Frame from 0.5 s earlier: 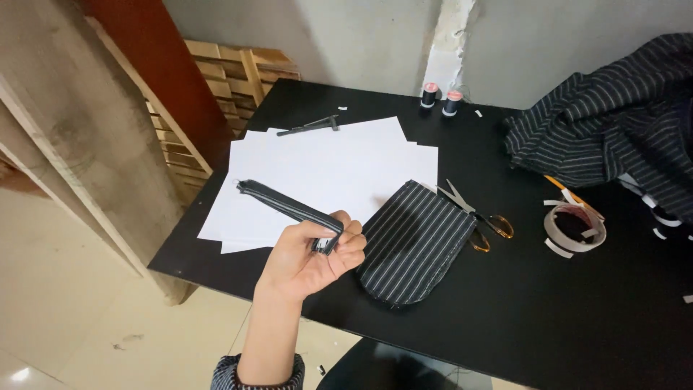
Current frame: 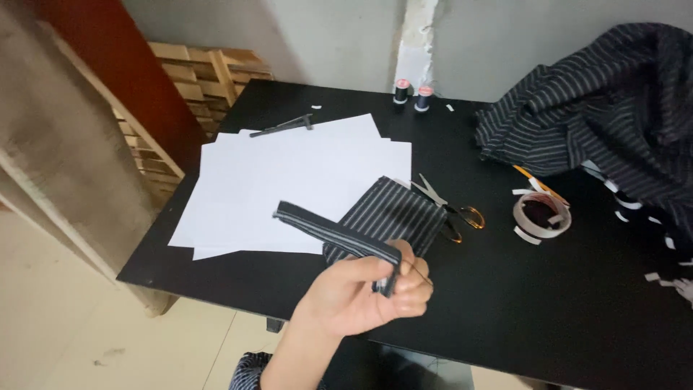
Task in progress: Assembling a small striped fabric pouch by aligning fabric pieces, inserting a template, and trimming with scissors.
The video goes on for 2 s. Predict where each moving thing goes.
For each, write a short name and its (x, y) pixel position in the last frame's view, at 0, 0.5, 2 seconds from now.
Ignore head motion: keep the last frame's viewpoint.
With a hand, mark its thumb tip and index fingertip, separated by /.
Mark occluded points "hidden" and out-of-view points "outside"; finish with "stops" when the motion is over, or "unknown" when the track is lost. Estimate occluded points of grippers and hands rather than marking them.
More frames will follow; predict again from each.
folded dark striped fabric strip: (341, 236) (369, 243) (381, 234)
sewing needle with black thread: (420, 274) (446, 283) (456, 276)
left hand: (391, 266)/(400, 269) (415, 283)/(427, 281) (426, 279)/(439, 285)

